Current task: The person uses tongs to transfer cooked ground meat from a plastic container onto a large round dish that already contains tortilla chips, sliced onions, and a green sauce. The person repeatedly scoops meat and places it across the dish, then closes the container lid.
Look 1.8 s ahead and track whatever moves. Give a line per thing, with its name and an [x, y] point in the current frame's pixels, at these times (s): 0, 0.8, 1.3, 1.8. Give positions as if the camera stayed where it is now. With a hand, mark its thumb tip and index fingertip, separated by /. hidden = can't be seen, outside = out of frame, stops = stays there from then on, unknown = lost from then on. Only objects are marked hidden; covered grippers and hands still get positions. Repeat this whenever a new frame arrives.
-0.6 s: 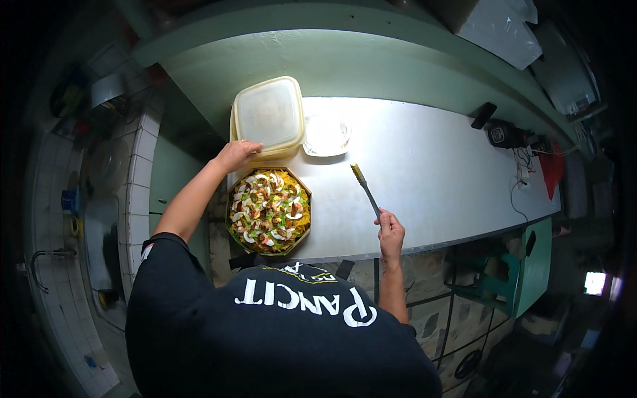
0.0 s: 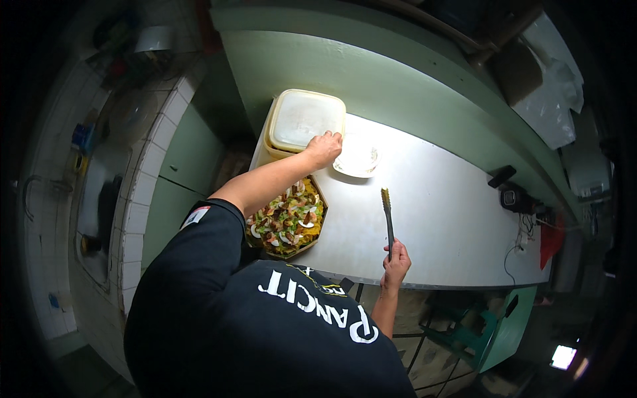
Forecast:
metal tongs: [388, 221] [393, 236] [369, 206] [361, 175]
left hand: [331, 150]/[333, 142] [319, 134]/[316, 114] [347, 161]/[364, 146] [278, 115]/[278, 110]
right hand: [397, 242]/[391, 238] [399, 256]/[392, 252] [371, 234]/[379, 223] [365, 168]/[371, 166]

